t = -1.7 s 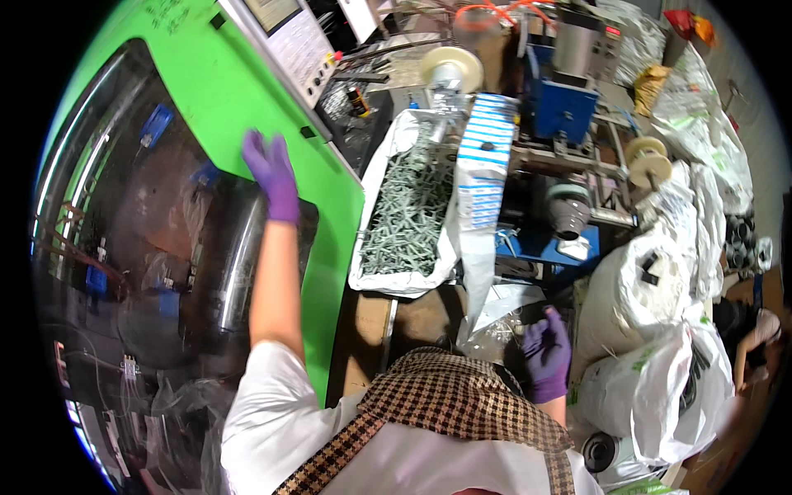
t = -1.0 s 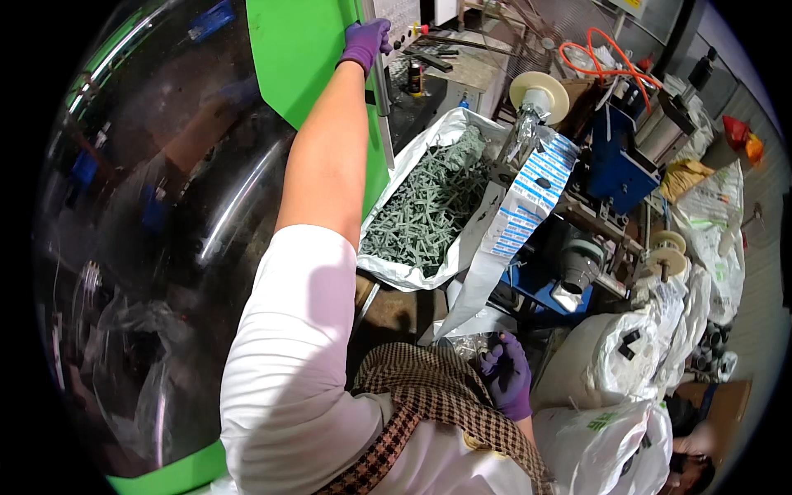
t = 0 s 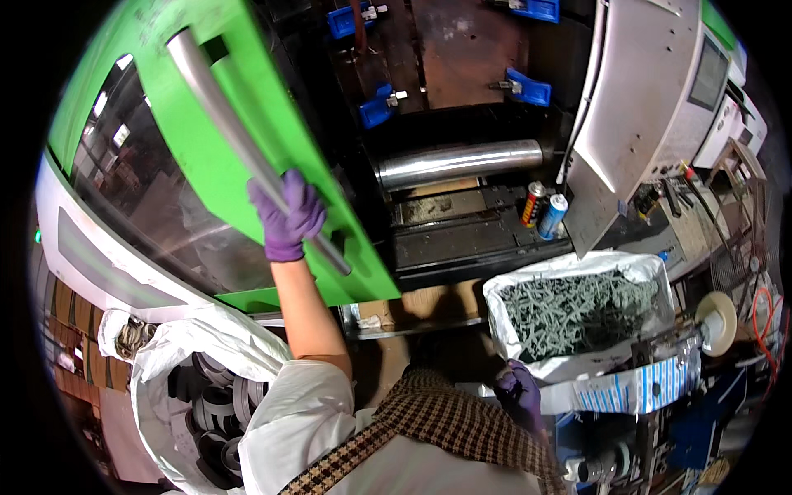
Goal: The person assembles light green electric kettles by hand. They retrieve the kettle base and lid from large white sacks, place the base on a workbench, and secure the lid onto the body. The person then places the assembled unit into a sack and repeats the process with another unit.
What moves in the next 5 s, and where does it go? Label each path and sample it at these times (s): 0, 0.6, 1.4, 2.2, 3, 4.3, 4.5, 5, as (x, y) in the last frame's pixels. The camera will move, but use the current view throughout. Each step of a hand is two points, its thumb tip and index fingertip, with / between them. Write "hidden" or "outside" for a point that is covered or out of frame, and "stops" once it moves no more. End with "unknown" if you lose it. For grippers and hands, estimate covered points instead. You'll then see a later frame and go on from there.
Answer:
green sliding machine door: (204, 204) (159, 212) (175, 219) (339, 139) (543, 126) (602, 181) stops
light green kettle body: hidden (374, 40) (364, 52) (584, 267) (565, 434) outside outside (589, 454)
green cross-shaped plastic sprue: hidden hidden hidden (581, 308) (527, 451) hidden hidden hidden
left hand: (250, 185)/(290, 195) (194, 244)/(218, 252) (206, 224)/(229, 231) (431, 173)/(444, 182) (664, 158)/(654, 145) (605, 378)/(625, 354) (606, 377)/(622, 364) (604, 379)/(609, 378)
right hand: (507, 379)/(507, 367) (458, 218)/(453, 215) (397, 41)/(402, 45) (550, 348)/(562, 349) (488, 438)/(493, 447) outside outside (512, 465)/(523, 468)

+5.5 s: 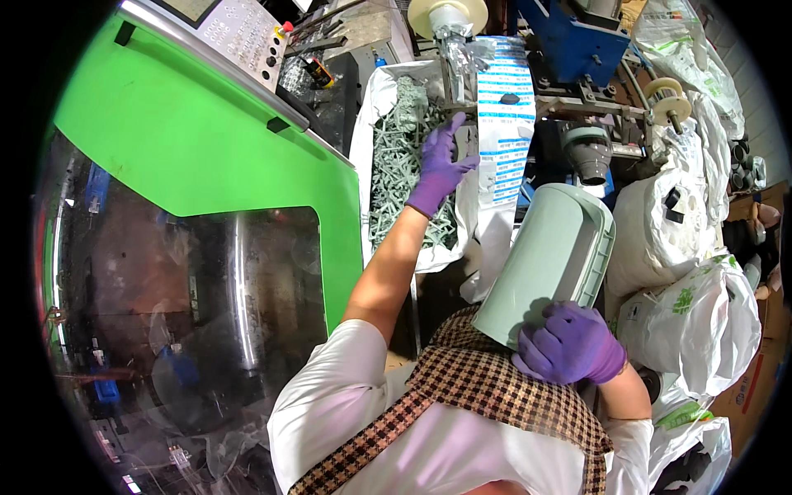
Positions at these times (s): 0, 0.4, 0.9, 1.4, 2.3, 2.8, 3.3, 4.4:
light green kettle body: (547, 266) (550, 262) (558, 257) (577, 286) (641, 439) (630, 450) (637, 409) (621, 298)
grey domed kettle lid: hidden hidden hidden hidden hidden (641, 494) (678, 407) (675, 196)
blue and white label strip: (505, 142) (509, 138) (512, 137) (491, 129) stops
left hand: (478, 163)/(461, 117) (489, 157)/(489, 140) (486, 167)/(486, 156) (600, 220)/(596, 217) (653, 484)/(655, 486) (639, 483)/(637, 486) (684, 399)/(698, 377) (704, 159)/(688, 147)
right hand: (521, 346)/(534, 336) (518, 349)/(532, 336) (525, 343)/(539, 332) (522, 353)/(534, 345) (619, 459)/(628, 459) (613, 466)/(620, 462) (651, 405)/(672, 401) (697, 248)/(685, 230)

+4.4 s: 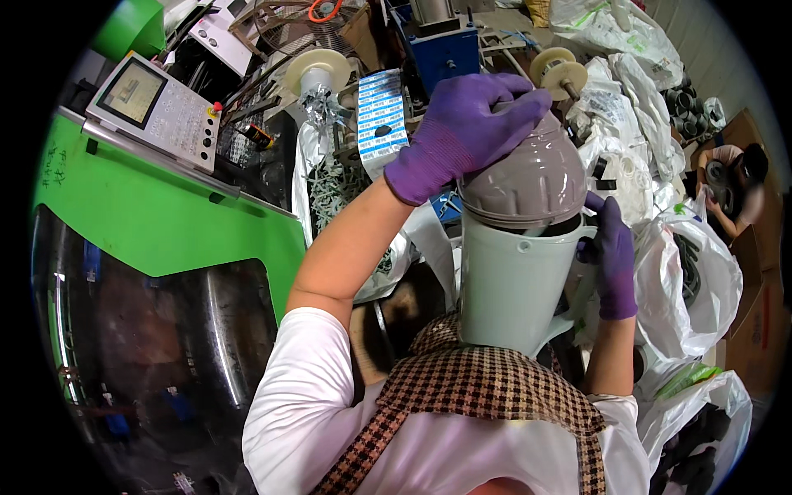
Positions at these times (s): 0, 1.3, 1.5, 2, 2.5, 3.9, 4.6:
light green kettle body: (517, 285) (534, 303) (524, 307) (459, 304) (481, 339) (522, 286) (447, 153)
light green kettle with grey top: (495, 142) (495, 142) (495, 142) (495, 142) (495, 142) (500, 156) (630, 280)
grey domed kettle lid: (522, 167) (541, 225) (524, 230) (421, 226) (393, 380) (554, 325) (533, 161)
left hand: (543, 113)/(527, 111) (581, 190)/(575, 162) (541, 193)/(543, 170) (423, 198)/(431, 189) (359, 371)/(385, 337) (501, 190)/(506, 166) (611, 336)/(629, 307)
right hand: (596, 211)/(582, 196) (583, 194)/(546, 177) (527, 193)/(504, 177) (464, 219)/(456, 201) (511, 278)/(492, 271) (572, 329)/(574, 302) (613, 302)/(619, 254)

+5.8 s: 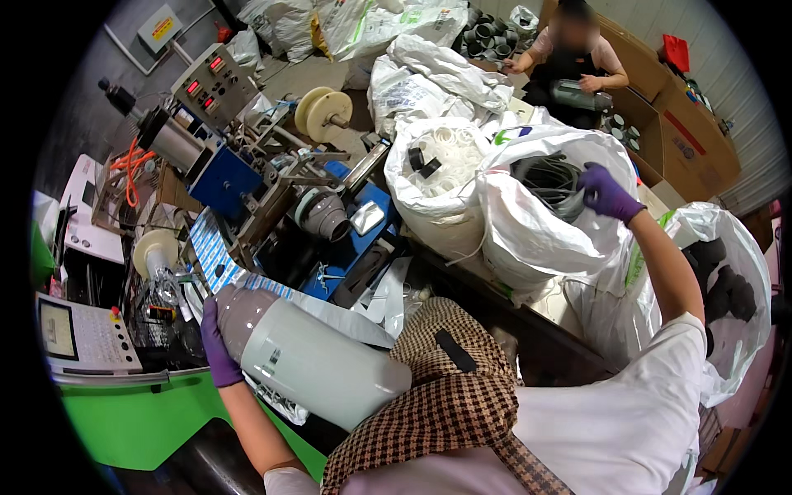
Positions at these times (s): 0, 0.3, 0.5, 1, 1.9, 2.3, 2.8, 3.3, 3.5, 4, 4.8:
light green kettle with grey top: (316, 361) (390, 292) (472, 250) (512, 220) (361, 351) (319, 387) (449, 428) (644, 445) (642, 396) (605, 350) (632, 323)
curved green carry handle: hidden (541, 114) (573, 65) (465, 114) (360, 148) (370, 151) (392, 170) (686, 255) (577, 455) (549, 371) (595, 315)
round grey kettle base: hidden hidden hidden hidden hidden hidden hidden hidden hidden (605, 437) (642, 343)
left hand: (208, 301)/(232, 289) (314, 202)/(328, 196) (407, 146)/(419, 154) (435, 125)/(446, 125) (268, 202)/(322, 204) (324, 284)/(339, 271) (366, 260)/(392, 223) (604, 293)/(610, 253) (667, 281)/(652, 261) (616, 202)/(611, 206) (440, 227)/(444, 202)
right hand: (587, 192)/(579, 189) (572, 172)/(567, 157) (596, 160)/(588, 150) (507, 267)/(497, 240) (426, 184)/(398, 178) (453, 238)/(447, 209) (464, 315)/(484, 261) (672, 399)/(653, 372) (599, 440)/(607, 424) (590, 432)/(606, 438) (617, 369)/(633, 345)

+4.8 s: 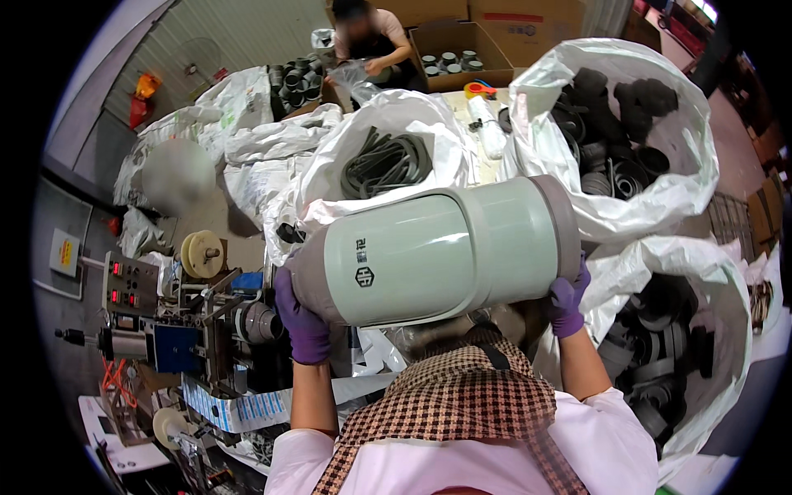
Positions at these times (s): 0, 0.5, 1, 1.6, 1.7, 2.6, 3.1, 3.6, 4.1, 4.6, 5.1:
light green kettle with grey top: (427, 254) (465, 64) (467, 99) hidden hidden hidden hidden hidden hidden hidden hidden
light green kettle body: hidden hidden hidden hidden hidden hidden hidden hidden outside (246, 441) (254, 449)
curved green carry handle: (478, 247) (498, 137) hidden hidden hidden hidden hidden hidden hidden hidden hidden
round grey kettle base: (561, 229) (513, 143) (505, 122) hidden hidden hidden hidden hidden hidden hidden hidden
green cross-shaped plastic sprue: hidden hidden hidden hidden hidden hidden hidden hidden outside (304, 402) (310, 415)
left hand: (299, 281)/(294, 260) (435, 84)/(423, 42) (285, 446)/(278, 440) outside outside outside unknown
right hand: (551, 272)/(555, 237) (536, 104)/(509, 96) (492, 124)/(482, 139) (492, 317)/(494, 322) (472, 335)/(474, 332) outside unknown

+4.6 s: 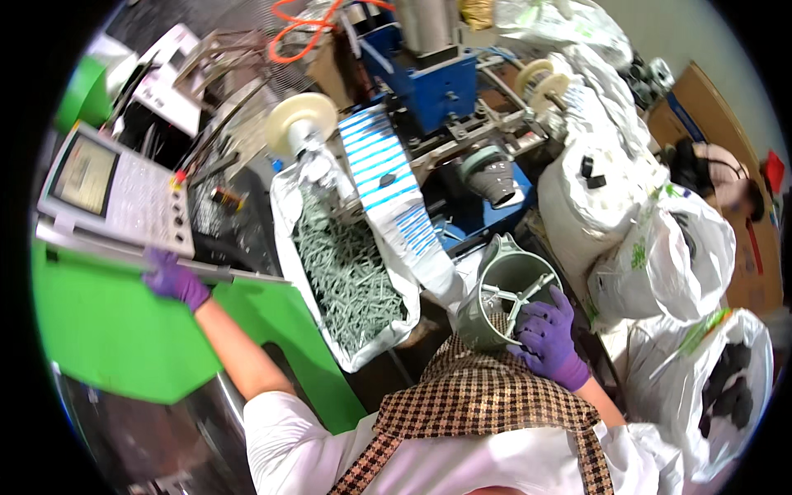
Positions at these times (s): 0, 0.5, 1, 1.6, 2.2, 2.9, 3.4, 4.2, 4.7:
green sliding machine door: (155, 396) (183, 409) (183, 409) (183, 409) (183, 409) (183, 409) (183, 409) hidden hidden
light green kettle body: (507, 295) (500, 309) (592, 313) (563, 297) (577, 312) (621, 285) (586, 326) (684, 447) (710, 460)
green cross-shaped plastic sprue: (517, 299) (505, 314) hidden hidden hidden hidden hidden hidden hidden
small blue and white sticker: hidden hidden hidden hidden hidden (480, 244) (533, 250) hidden hidden
left hand: (155, 241)/(157, 242) (483, 302)/(478, 288) (595, 326)/(575, 319) (349, 300)/(333, 287) (411, 222)/(385, 195) (467, 249)/(457, 239) (532, 246)/(523, 246) (690, 386)/(694, 381) (691, 399)/(698, 389)
right hand: (514, 348)/(526, 341) (504, 359)/(503, 353) (604, 293)/(597, 280) (592, 257)/(590, 254) (587, 304)/(586, 298) (580, 341)/(585, 336) (522, 390)/(529, 381) (643, 447)/(639, 440) (622, 444)/(625, 438)

